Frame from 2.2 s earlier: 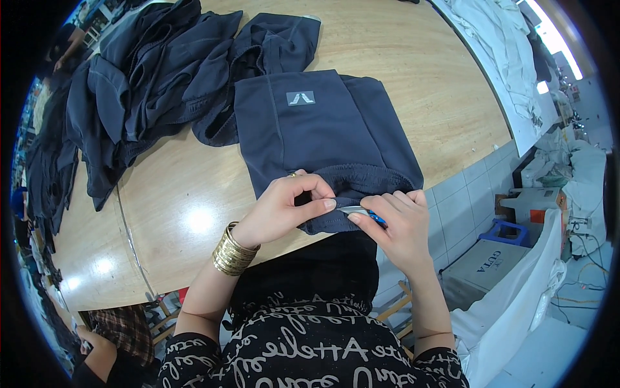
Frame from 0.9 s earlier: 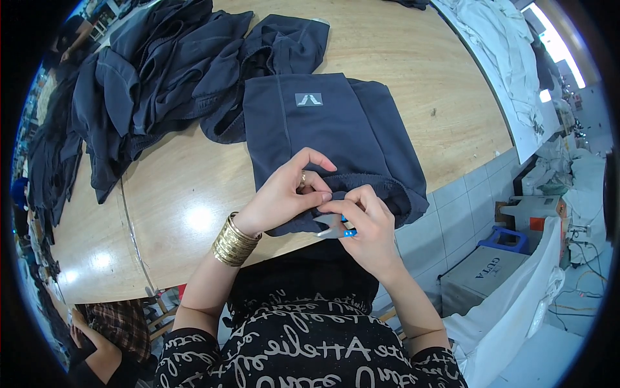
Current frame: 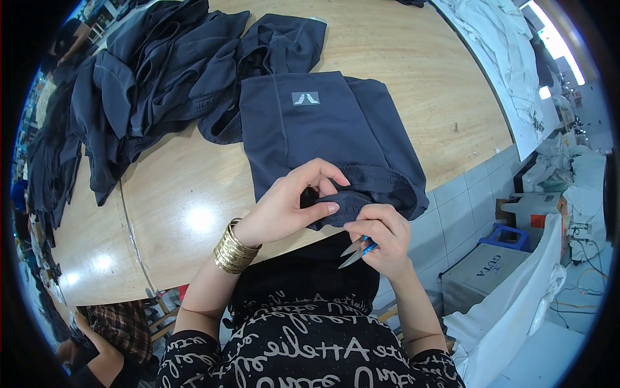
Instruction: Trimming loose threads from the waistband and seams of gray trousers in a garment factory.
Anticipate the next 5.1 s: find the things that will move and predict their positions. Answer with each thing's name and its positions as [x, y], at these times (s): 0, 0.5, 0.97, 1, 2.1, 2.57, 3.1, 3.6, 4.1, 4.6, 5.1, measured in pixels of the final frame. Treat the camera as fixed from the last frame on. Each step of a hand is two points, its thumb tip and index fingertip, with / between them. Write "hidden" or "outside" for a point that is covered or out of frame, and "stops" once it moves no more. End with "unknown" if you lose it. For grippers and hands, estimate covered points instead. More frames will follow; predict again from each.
gray folded trousers with logo patch: [332, 149] [332, 151] [318, 141] [318, 140] [319, 165] [334, 171] [342, 167] [346, 165] [342, 171] stops
blue-handled thread snips: [361, 248] [366, 226] [361, 223] [366, 218] [382, 187] [428, 193] [396, 213] [391, 220] [397, 212] [395, 227] [397, 227]
left hand: [332, 209]/[339, 187] [334, 213]/[337, 187] [322, 201]/[323, 181] [324, 198]/[327, 180] [309, 197]/[328, 194] [337, 209]/[361, 187] [344, 207]/[367, 175] [352, 209]/[373, 171] [352, 213]/[349, 216] [353, 208]/[349, 214] [352, 206]/[347, 212]
right hand: [354, 232]/[351, 223] [350, 221]/[354, 212] [352, 219]/[352, 201] [355, 218]/[354, 202] [363, 184]/[366, 171] [401, 186]/[406, 176] [380, 221]/[398, 198] [377, 232]/[391, 214] [377, 221]/[395, 203] [376, 234]/[396, 218] [376, 235]/[396, 218]

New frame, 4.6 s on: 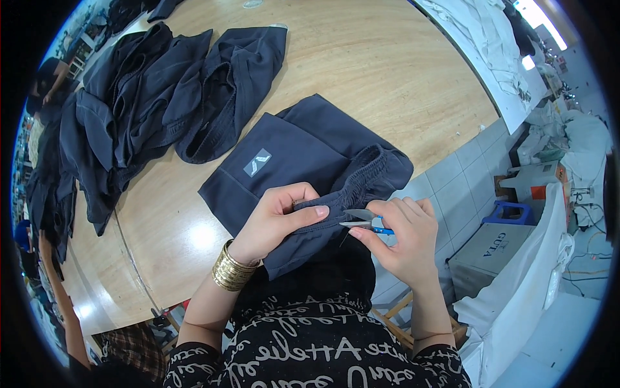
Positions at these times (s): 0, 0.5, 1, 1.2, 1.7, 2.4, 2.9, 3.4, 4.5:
blue-handled thread snips: [372, 223] [373, 223] [361, 230] [390, 224] [375, 211] [373, 211] [386, 208] [378, 196] [382, 216]
left hand: [325, 210]/[322, 216] [324, 207]/[320, 214] [333, 219]/[324, 211] [330, 209]/[315, 192] [338, 202]/[315, 186] [336, 205]/[313, 192] [334, 206]/[313, 193] [330, 211]/[307, 199] [324, 199]/[320, 181]
right hand: [353, 232]/[372, 214] [353, 233]/[370, 214] [346, 230]/[351, 218] [358, 224]/[369, 210] [354, 217]/[373, 203] [355, 214]/[373, 202] [367, 209]/[383, 197] [354, 196]/[367, 180] [353, 214]/[360, 197]

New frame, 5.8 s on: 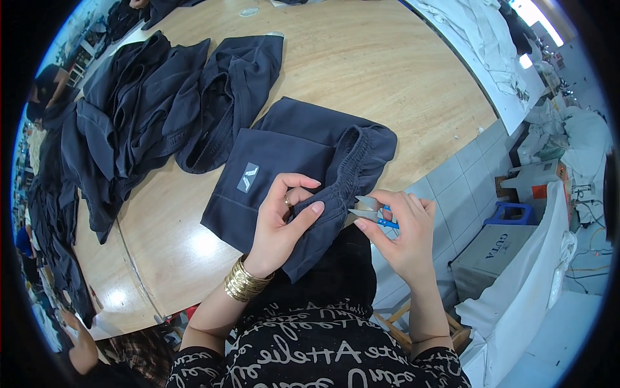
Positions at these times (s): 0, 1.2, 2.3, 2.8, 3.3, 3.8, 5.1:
left hand: [319, 205]/[312, 182] [321, 207]/[315, 184] [329, 213]/[320, 184] stops

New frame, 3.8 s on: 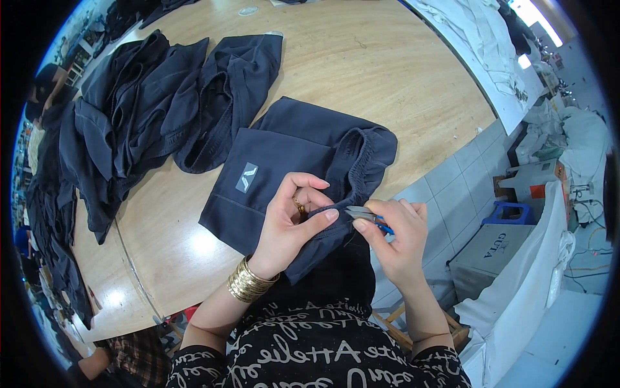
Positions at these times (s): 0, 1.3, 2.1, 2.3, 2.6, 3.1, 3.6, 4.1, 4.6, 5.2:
blue-handled thread snips: [375, 217] [368, 218] [405, 198] [368, 211] [379, 211] [365, 208] [393, 225] [366, 208] [371, 210] [381, 215]
right hand: [355, 224]/[367, 212] [351, 222]/[364, 213] [372, 194]/[376, 191] [344, 209]/[351, 206] [358, 214]/[359, 215] [350, 217]/[363, 198] [372, 237]/[373, 218] [351, 213]/[364, 199] [354, 220]/[366, 204] [364, 234]/[375, 214]

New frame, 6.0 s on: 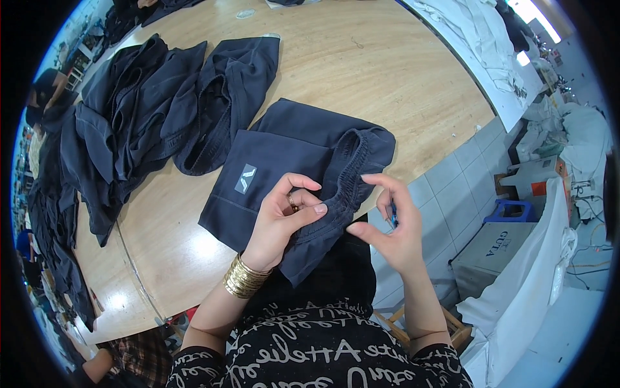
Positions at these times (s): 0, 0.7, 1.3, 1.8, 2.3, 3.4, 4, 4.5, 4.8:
blue-handled thread snips: [393, 213] [370, 222] [411, 273] [379, 223] [367, 217] [383, 197] [360, 211] stops
right hand: [349, 220]/[364, 190] [343, 213]/[354, 210] [383, 288]/[383, 282] [345, 224]/[354, 226] [333, 218]/[335, 193] [365, 190]/[376, 181] [343, 218]/[358, 205] stops

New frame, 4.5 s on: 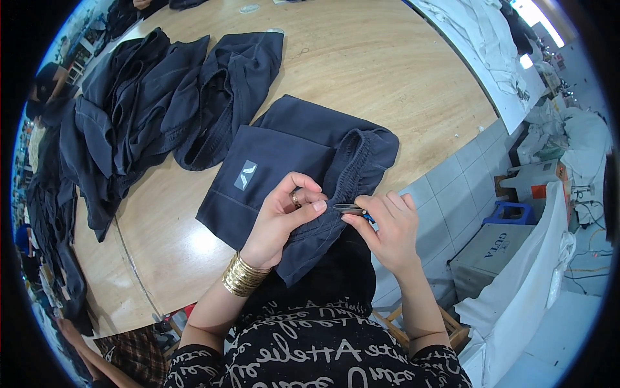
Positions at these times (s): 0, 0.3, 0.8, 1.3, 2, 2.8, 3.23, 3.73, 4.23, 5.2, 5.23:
blue-handled thread snips: [361, 210] [361, 210] [365, 208] [382, 194] [362, 213] [396, 211] [359, 222] [360, 226] [358, 218] [380, 239] [379, 240]
left hand: [322, 205]/[318, 190] [321, 204]/[317, 189] [322, 204]/[317, 191] [324, 208]/[316, 193] [329, 214]/[320, 194] [313, 202]/[304, 189] [319, 211]/[310, 189] [316, 208]/[313, 191] [301, 212]/[314, 201] [329, 221]/[323, 219] [329, 222]/[322, 220]
right hand: [344, 217]/[359, 205] [344, 216]/[357, 204] [347, 212]/[359, 203] [362, 193]/[371, 184] [338, 216]/[346, 203] [374, 205]/[376, 195] [328, 221]/[339, 220] [331, 228]/[340, 223] [331, 225]/[335, 224] [357, 245]/[368, 222] [358, 249]/[368, 226]

